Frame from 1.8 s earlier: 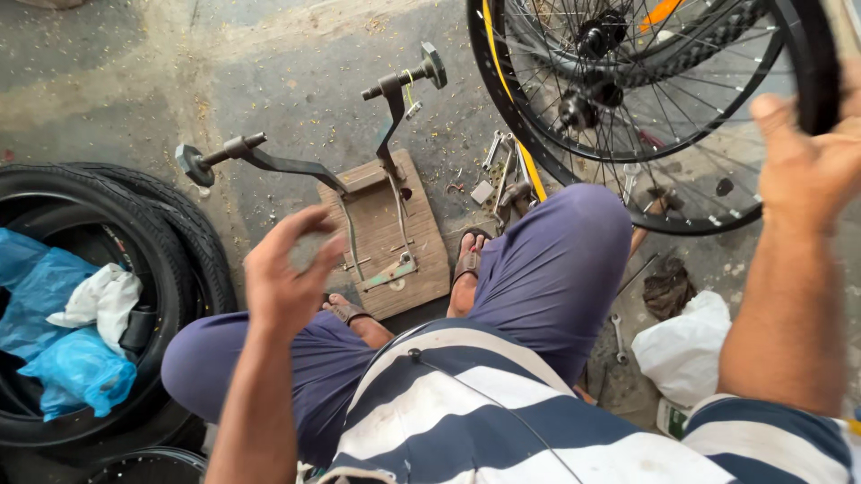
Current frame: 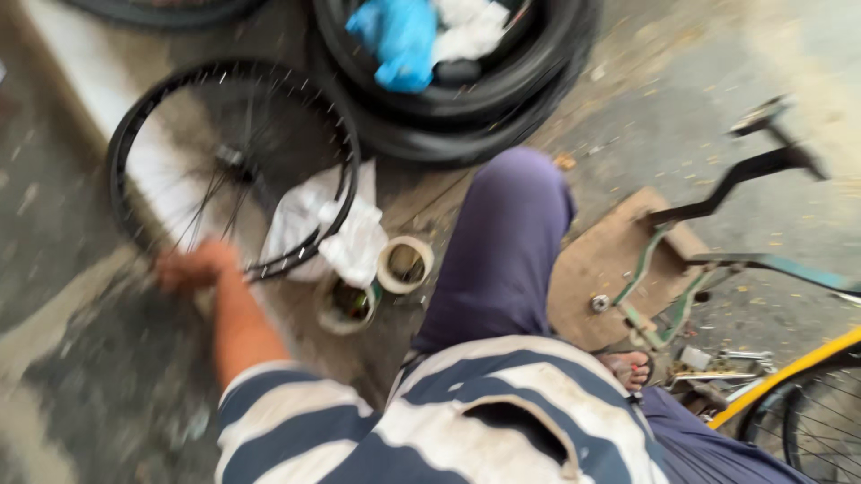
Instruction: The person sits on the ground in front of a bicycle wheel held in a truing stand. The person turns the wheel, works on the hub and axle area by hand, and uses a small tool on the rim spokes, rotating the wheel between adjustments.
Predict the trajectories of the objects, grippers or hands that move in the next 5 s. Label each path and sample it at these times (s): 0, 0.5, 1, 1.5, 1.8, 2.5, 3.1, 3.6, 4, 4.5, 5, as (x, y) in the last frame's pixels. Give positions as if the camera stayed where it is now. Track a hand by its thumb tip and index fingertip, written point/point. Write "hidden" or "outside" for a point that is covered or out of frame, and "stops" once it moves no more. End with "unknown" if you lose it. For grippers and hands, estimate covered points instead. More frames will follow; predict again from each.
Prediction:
black spoked bicycle wheel without tire: (235, 161) (234, 139) (233, 112) outside hidden outside outside outside outside outside outside

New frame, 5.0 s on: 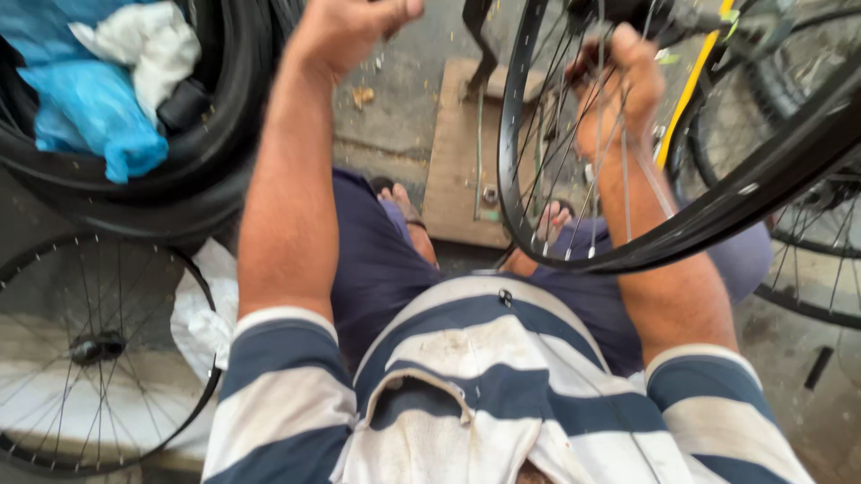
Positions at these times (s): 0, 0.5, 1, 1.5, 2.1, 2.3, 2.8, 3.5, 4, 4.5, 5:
black spoked bicycle wheel without tire: (619, 16) (607, 4) (600, 2) outside outside outside (587, 2) (589, 4) outside outside outside
right hand: (630, 36)/(615, 38) (604, 35)/(604, 24) (596, 38)/(589, 35) (596, 35)/(590, 37) (585, 31)/(583, 30) (583, 31)/(585, 26) (558, 21)/(554, 41) (688, 32)/(681, 32) (782, 3)/outside (779, 13)/outside (781, 23)/outside

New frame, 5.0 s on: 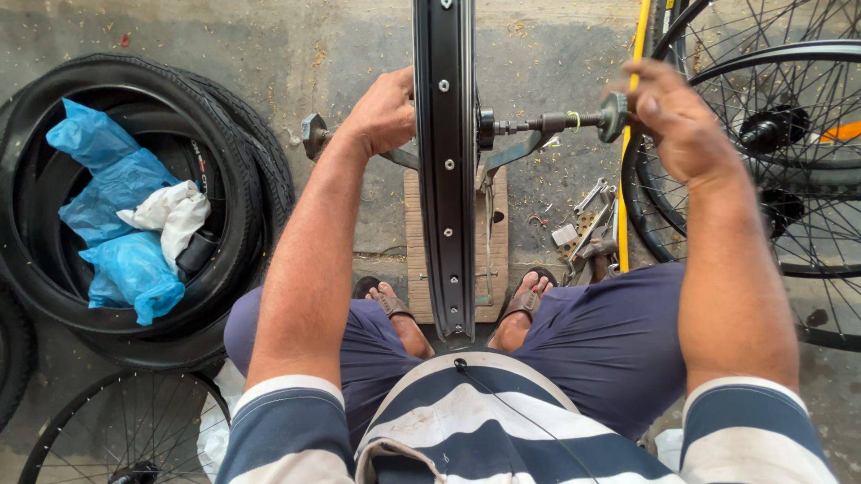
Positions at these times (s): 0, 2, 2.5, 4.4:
left hand: (450, 104)/(444, 77) (360, 107)/(349, 92) (362, 121)/(343, 109) unknown
right hand: (626, 109)/(614, 90) (616, 67)/(628, 69) (581, 63)/(593, 83) unknown

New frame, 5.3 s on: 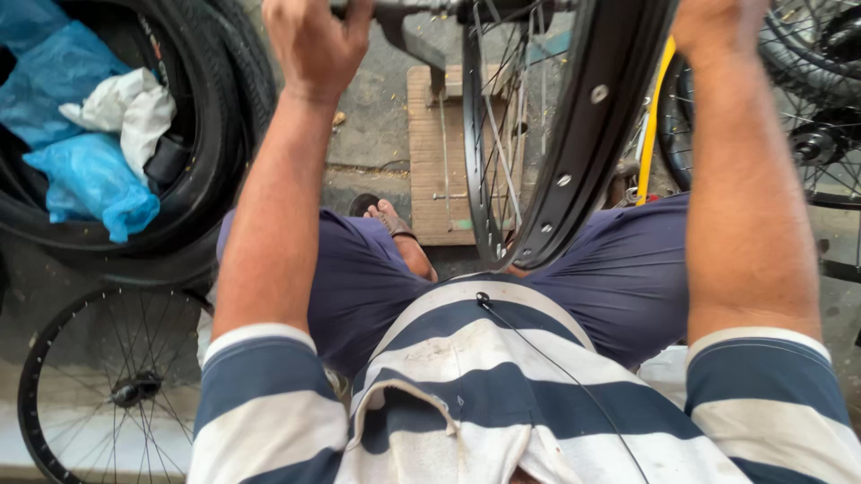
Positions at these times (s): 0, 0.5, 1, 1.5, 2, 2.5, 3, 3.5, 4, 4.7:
black spoked bicycle wheel without tire: (514, 8) (514, 8) (514, 8) (513, 12) outside outside outside outside (523, 77) (531, 59)

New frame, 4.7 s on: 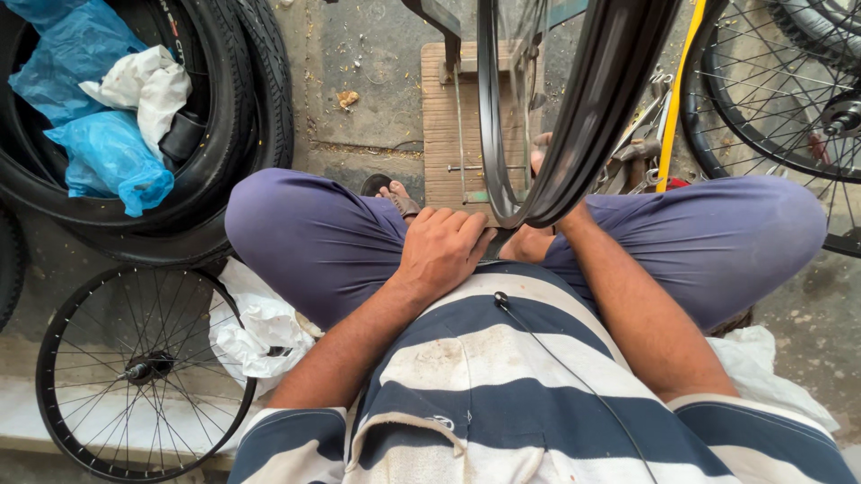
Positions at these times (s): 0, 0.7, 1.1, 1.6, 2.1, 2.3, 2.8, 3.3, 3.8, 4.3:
black spoked bicycle wheel without tire: (552, 27) (552, 31) (507, 18) outside (591, 15) (607, 10) (605, 13) (597, 17) (574, 11) outside
small round metal spoke wrench: hidden hidden hidden hidden (575, 126) (541, 150) (523, 171) (526, 181) (519, 186) (519, 185)
left hand: (492, 233)/(477, 227) (494, 225)/(493, 203) (475, 222)/(469, 197) (509, 125)/(509, 106) (507, 122)/(514, 109) (511, 125)/(516, 111) (518, 127)/(523, 119) (526, 171)/(517, 154) (503, 197)/(531, 172) (515, 199)/(534, 167)
right hand: (534, 148)/(534, 137) (527, 149)/(532, 135) (537, 132)/(539, 133) (477, 149)/(473, 137) (564, 130)/(565, 121) (540, 147)/(541, 136) (531, 165)/(531, 154) (533, 190)/(546, 161) (527, 223)/(536, 211) (529, 217)/(537, 204)

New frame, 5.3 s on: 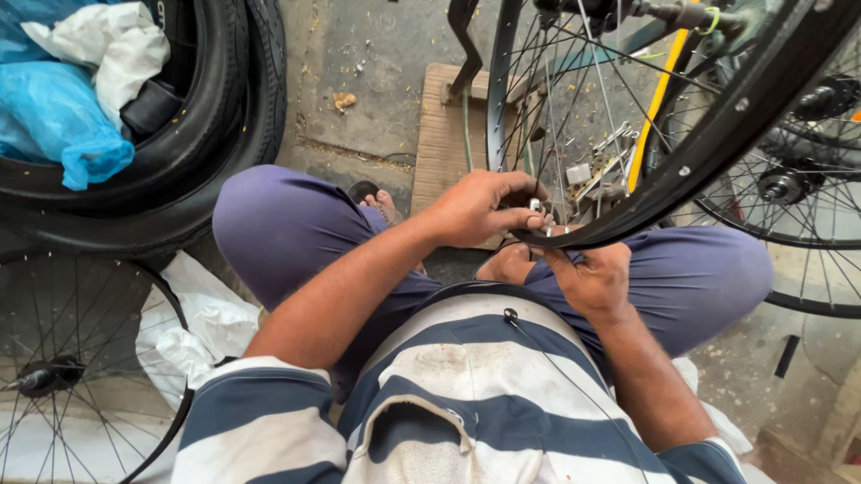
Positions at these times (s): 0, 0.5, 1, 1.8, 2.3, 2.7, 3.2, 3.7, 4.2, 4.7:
black spoked bicycle wheel without tire: (599, 13) (601, 50) (601, 55) (592, 5) (589, 5) (611, 36) (610, 54) (602, 57) (602, 44) (594, 13)
small round metal spoke wrench: (537, 207) (518, 190) (521, 198) (530, 209) (520, 200) (519, 203) (524, 191) (522, 204) (521, 196) (525, 204)
left hand: (535, 219)/(543, 196) (519, 206)/(519, 181) (537, 200)/(514, 178) (531, 210)/(533, 191) (533, 205)/(518, 181) (520, 150)/(519, 131) (525, 170)/(527, 159) (519, 211)/(531, 192) (525, 201)/(519, 180) (530, 219)/(530, 195)
right hand: (537, 243)/(544, 229) (543, 243)/(555, 230) (532, 240)/(535, 232) (542, 247)/(544, 239) (541, 241)/(541, 230) (531, 211)/(536, 197) (525, 195)/(523, 174) (528, 233)/(533, 213) (531, 229)/(532, 215) (545, 239)/(547, 217)

